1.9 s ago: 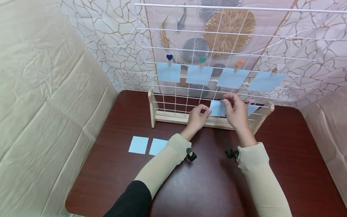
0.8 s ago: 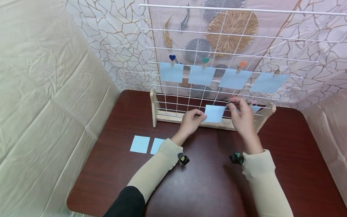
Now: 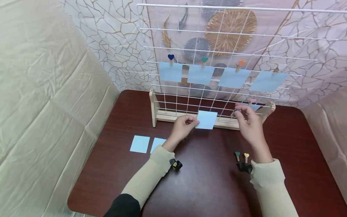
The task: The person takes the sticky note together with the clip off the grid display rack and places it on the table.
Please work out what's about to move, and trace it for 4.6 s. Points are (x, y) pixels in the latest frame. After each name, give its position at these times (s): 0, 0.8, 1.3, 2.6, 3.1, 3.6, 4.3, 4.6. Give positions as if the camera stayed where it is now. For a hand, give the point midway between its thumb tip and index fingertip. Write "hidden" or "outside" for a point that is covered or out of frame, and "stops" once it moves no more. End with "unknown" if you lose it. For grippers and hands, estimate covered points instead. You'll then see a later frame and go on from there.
light blue sticky note: (207, 120) (195, 129) (190, 135) (186, 149) (187, 150) (185, 151) (181, 152) (180, 151)
dark green heart clip: (234, 113) (244, 126) (251, 137) (254, 156) (253, 159) stops
left hand: (202, 122) (193, 130) (189, 134) (184, 145) (183, 147) (183, 149) (178, 151) (180, 149)
right hand: (238, 110) (247, 122) (255, 132) (256, 151) (255, 154) stops

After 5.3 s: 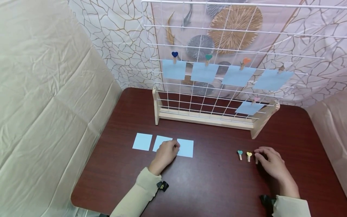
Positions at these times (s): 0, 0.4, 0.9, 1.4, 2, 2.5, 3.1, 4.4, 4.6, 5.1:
left hand: (183, 146) (186, 144) (194, 133) (206, 124) (223, 119) (232, 115) (240, 110) (244, 108) stops
right hand: (257, 153) (262, 139) (262, 120) (267, 110) (266, 105) (265, 102) (261, 99) stops

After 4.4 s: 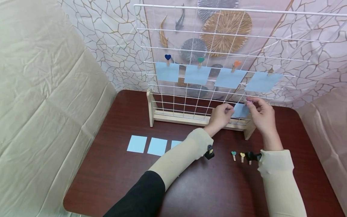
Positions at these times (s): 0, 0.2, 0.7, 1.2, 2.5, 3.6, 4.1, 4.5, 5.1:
light blue sticky note: (241, 110) (241, 110) (240, 111) (240, 112) (227, 121) (216, 134) (212, 137) (208, 142) (203, 146)
pink heart clip: (247, 102) (247, 103) (246, 102) (248, 103) (253, 110) (254, 127) (254, 137) (252, 145) (255, 154)
left hand: (237, 109) (237, 109) (237, 109) (235, 110) (221, 118) (210, 131) (206, 136) (203, 141) (197, 145)
right hand: (250, 100) (251, 100) (250, 99) (252, 98) (258, 106) (259, 122) (258, 132) (256, 140) (258, 149)

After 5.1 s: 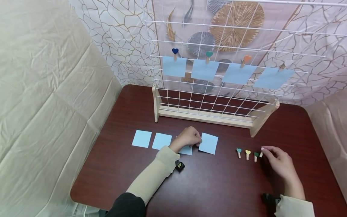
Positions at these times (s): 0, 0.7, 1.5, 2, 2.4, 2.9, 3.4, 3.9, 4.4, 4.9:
left hand: (202, 142) (197, 146) (197, 148) (199, 145) (195, 137) (183, 114) (175, 99) (171, 90) (169, 85) (168, 79)
right hand: (265, 148) (265, 151) (265, 151) (264, 151) (262, 142) (247, 129) (228, 118) (215, 109) (206, 99) (196, 89)

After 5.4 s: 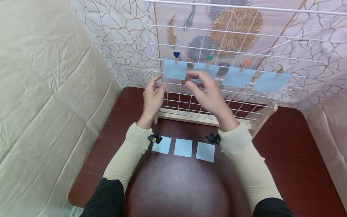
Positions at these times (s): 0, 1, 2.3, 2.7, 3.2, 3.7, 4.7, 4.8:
light blue sticky note: (175, 69) (175, 69) (173, 70) (173, 70) (172, 69) (173, 70) (171, 79) (170, 81)
dark blue heart clip: (176, 56) (176, 56) (175, 57) (175, 58) (176, 57) (178, 57) (188, 68) (190, 70)
left hand: (168, 79) (167, 73) (170, 72) (170, 72) (169, 73) (169, 74) (165, 83) (164, 85)
right hand: (190, 79) (182, 58) (179, 55) (179, 56) (180, 55) (182, 54) (192, 64) (194, 66)

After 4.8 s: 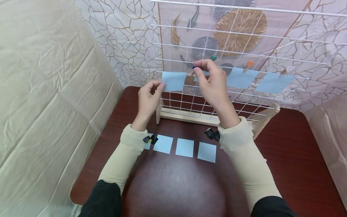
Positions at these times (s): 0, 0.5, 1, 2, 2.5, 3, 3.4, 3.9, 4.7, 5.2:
light blue sticky note: (173, 81) (172, 95) (166, 107) (159, 122) (155, 126) (150, 131) (148, 135) (146, 140) (141, 148) (140, 151)
dark blue heart clip: (194, 70) (198, 79) (206, 90) (217, 107) (224, 115) (228, 126) (230, 130) (231, 138) (234, 150) (234, 156)
left hand: (167, 85) (165, 97) (160, 107) (155, 122) (150, 126) (146, 132) (144, 134) (141, 139) (137, 147) (136, 150)
right hand: (198, 67) (203, 76) (210, 86) (222, 104) (228, 112) (231, 123) (233, 127) (235, 134) (238, 145) (238, 151)

